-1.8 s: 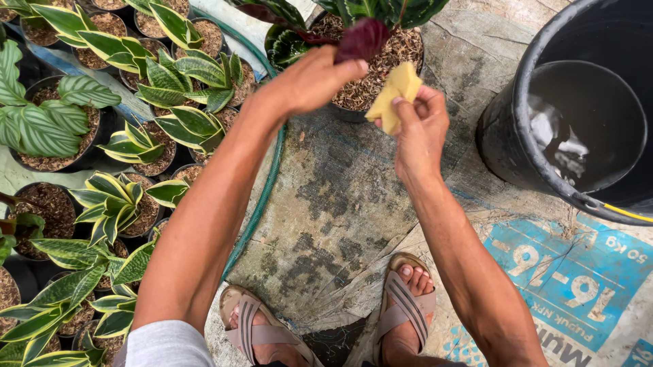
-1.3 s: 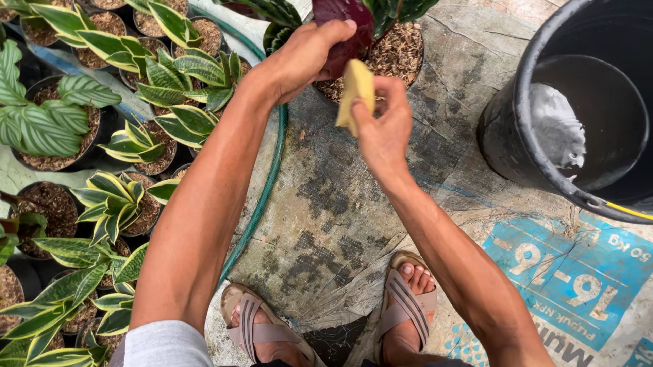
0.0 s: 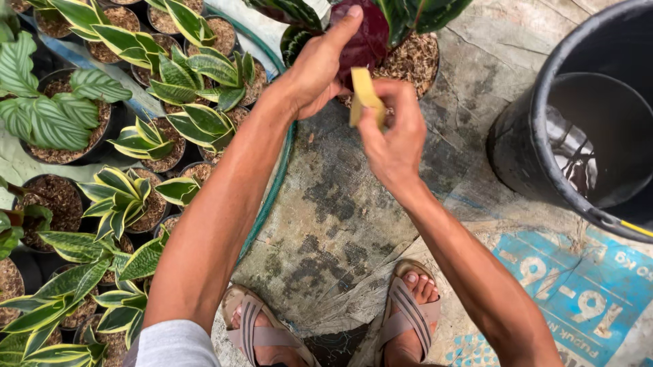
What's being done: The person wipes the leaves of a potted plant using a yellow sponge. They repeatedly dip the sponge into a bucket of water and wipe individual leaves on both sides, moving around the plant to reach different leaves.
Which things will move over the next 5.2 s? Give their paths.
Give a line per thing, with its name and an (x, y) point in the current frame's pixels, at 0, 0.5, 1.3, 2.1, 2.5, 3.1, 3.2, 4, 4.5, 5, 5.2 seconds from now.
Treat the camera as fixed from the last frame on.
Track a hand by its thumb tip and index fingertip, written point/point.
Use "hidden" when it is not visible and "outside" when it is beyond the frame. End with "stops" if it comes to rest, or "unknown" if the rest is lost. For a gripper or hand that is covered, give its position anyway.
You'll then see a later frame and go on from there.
yellow sponge: (364, 97) (344, 87) (385, 47) (360, 79) (439, 137) (461, 70) (464, 66) (395, 165) (436, 193) (542, 173) (569, 168)
potted calathea with dark green and purple leaves: (383, 46) (383, 46) (383, 46) (383, 46) (383, 46) (393, 55) (394, 53) (371, 67) (363, 47) stops
left hand: (354, 14)/(378, 32) (347, 6)/(358, 16) (341, 27)/(386, 17) (315, 19)/(394, 23) (352, 110)/(363, 83) (327, 102)/(330, 90) (322, 90)/(330, 80) (331, 40)/(334, 39) (264, 89)/(281, 96) (386, 167)/(368, 189) (361, 57)/(406, 93)
right hand: (377, 101)/(382, 86) (354, 95)/(360, 79) (383, 61)/(399, 44) (361, 99)/(369, 85) (464, 133)/(455, 111) (464, 33)/(460, 35) (471, 35)/(465, 31) (411, 137)/(401, 114) (451, 186)/(430, 160) (561, 165)/(564, 148) (562, 170)/(574, 161)

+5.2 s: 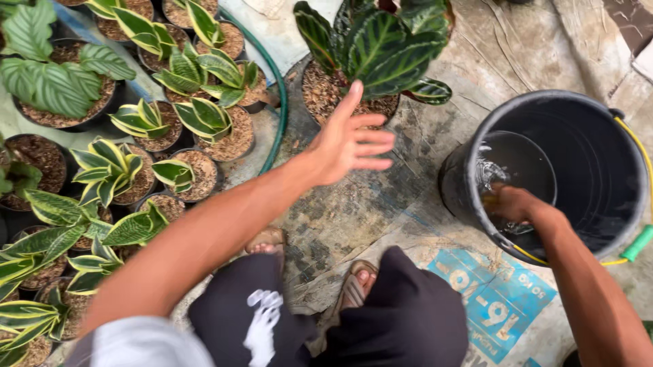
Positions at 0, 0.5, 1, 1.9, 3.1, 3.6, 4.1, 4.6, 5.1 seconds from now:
yellow sponge: (492, 202) (495, 114) (339, 96) (344, 100) (321, 95) (330, 104) (341, 77) (340, 149) (385, 106)
left hand: (356, 82)/(382, 118) (384, 119)/(393, 115) (349, 132)/(357, 111) (342, 138)/(350, 101) (292, 106)/(332, 94) (314, 96)/(329, 82) (314, 92)/(334, 93) (322, 96)/(333, 93) (315, 83)/(336, 86)
right hand: (487, 203)/(495, 197) (481, 125)/(503, 112) (348, 103)/(338, 90) (352, 101)/(344, 85) (326, 102)/(324, 84) (331, 108)/(328, 95) (343, 91)/(336, 73) (357, 153)/(345, 142) (378, 99)/(371, 95)

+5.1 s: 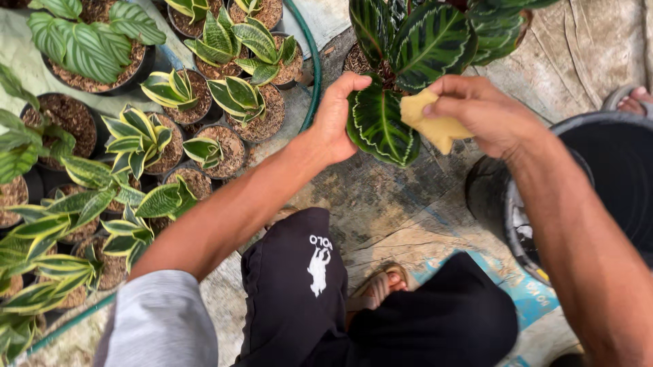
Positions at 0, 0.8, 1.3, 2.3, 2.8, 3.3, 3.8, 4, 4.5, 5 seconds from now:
yellow sponge: (433, 119) (406, 123) (368, 80) (376, 144) (361, 97) (372, 166) (380, 233) (405, 198) (416, 149) (431, 133)
left hand: (365, 76)/(385, 84) (376, 104)/(368, 83) (353, 119)/(374, 97) (343, 119)/(368, 107) (336, 115)/(362, 99) (316, 108)/(360, 100) (387, 107)/(345, 76) (411, 126)/(427, 100) (485, 107)/(436, 104) (463, 79)/(436, 89)
right hand: (428, 111)/(421, 104) (407, 114)/(406, 109) (382, 86)/(371, 71) (392, 147)/(368, 136) (368, 107)/(358, 89) (384, 172)/(366, 156) (391, 228)/(388, 216) (412, 194)/(417, 187) (429, 146)/(432, 144) (432, 131)/(439, 124)

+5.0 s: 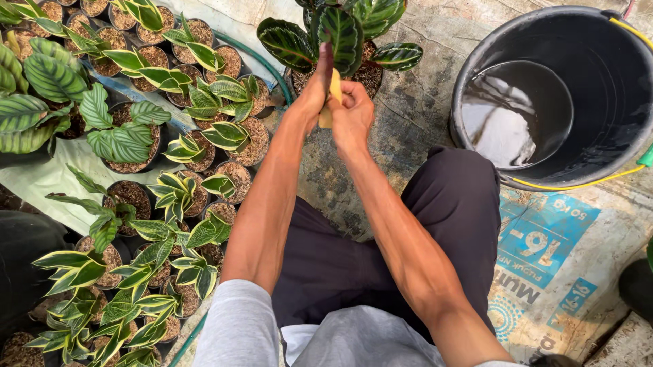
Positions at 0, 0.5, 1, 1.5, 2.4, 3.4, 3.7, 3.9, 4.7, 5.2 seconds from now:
yellow sponge: (332, 99) (340, 121) (345, 101) (336, 90) (329, 111) (338, 77) (318, 77) (310, 92) (327, 100) (445, 81)
left hand: (320, 49)/(334, 60) (345, 64)/(337, 81) (324, 83)/(331, 78) (314, 81)/(329, 70) (300, 64)/(319, 60) (310, 76)/(325, 68) (296, 58)/(323, 68) (282, 48)/(321, 67) (321, 63)/(341, 73) (260, 93)/(264, 83)
right hand: (331, 97)/(334, 89) (343, 106)/(343, 97) (345, 101)/(353, 92) (335, 89)/(337, 79) (331, 112)/(334, 105) (339, 74)/(345, 62) (319, 82)/(320, 71) (309, 91)/(309, 79) (330, 98)/(330, 85) (450, 75)/(450, 41)

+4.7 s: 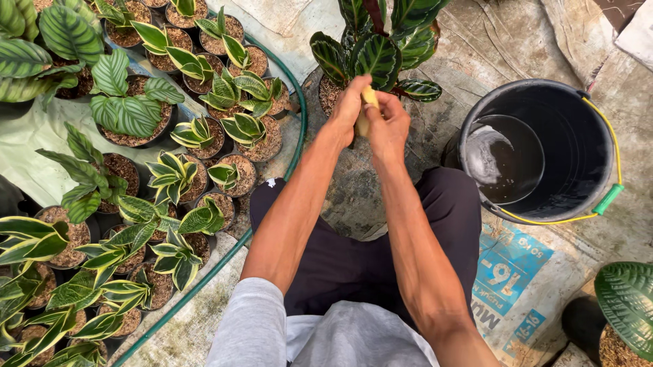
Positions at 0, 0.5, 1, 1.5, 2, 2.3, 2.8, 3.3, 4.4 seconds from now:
yellow sponge: (366, 107) (483, 106) (394, 143) (386, 136) (345, 192) (379, 196) (522, 137) hidden (318, 119)
potted calathea with dark green and purple leaves: (367, 69) (367, 69) (367, 69) (346, 97) (339, 117) (345, 104) stops
left hand: (363, 76)/(373, 89) (302, 89)/(304, 82) (308, 110)/(301, 104) (297, 96)/(301, 91) (302, 96)/(307, 90) (277, 126)/(282, 126) (333, 132)/(338, 125) (339, 128)/(343, 129) (322, 133)/(327, 126)
right hand: (370, 106)/(371, 95) (489, 101)/(493, 76) (393, 124)/(389, 115) (385, 117)/(385, 115) (351, 169)/(348, 158) (372, 178)/(367, 170) (514, 138)/(520, 114) (487, 166)/(481, 154) (325, 120)/(316, 112)

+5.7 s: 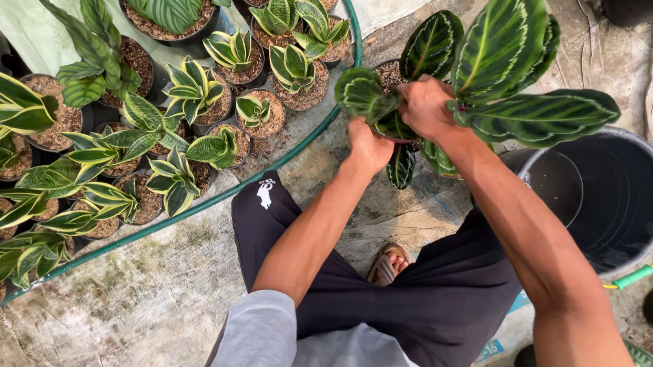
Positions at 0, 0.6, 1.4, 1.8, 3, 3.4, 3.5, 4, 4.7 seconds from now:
yellow sponge: hidden (376, 127) (387, 135) (392, 139) (487, 172) (422, 194) (396, 195) (373, 149) (403, 124)
left hand: (369, 106)/(382, 100) (351, 108)/(377, 99) (365, 117)/(386, 113) (367, 122)/(379, 118) (384, 132)/(383, 119) (420, 158)/(418, 138) (416, 166)/(411, 140) (435, 118)/(428, 107) (415, 83)/(408, 77)
right hand: (400, 105)/(400, 100) (387, 132)/(377, 120) (402, 116)/(393, 106) (404, 142)/(393, 131) (495, 169)/(490, 159) (435, 193)/(424, 186) (407, 190)/(401, 185) (375, 152)/(379, 144) (403, 123)/(415, 117)

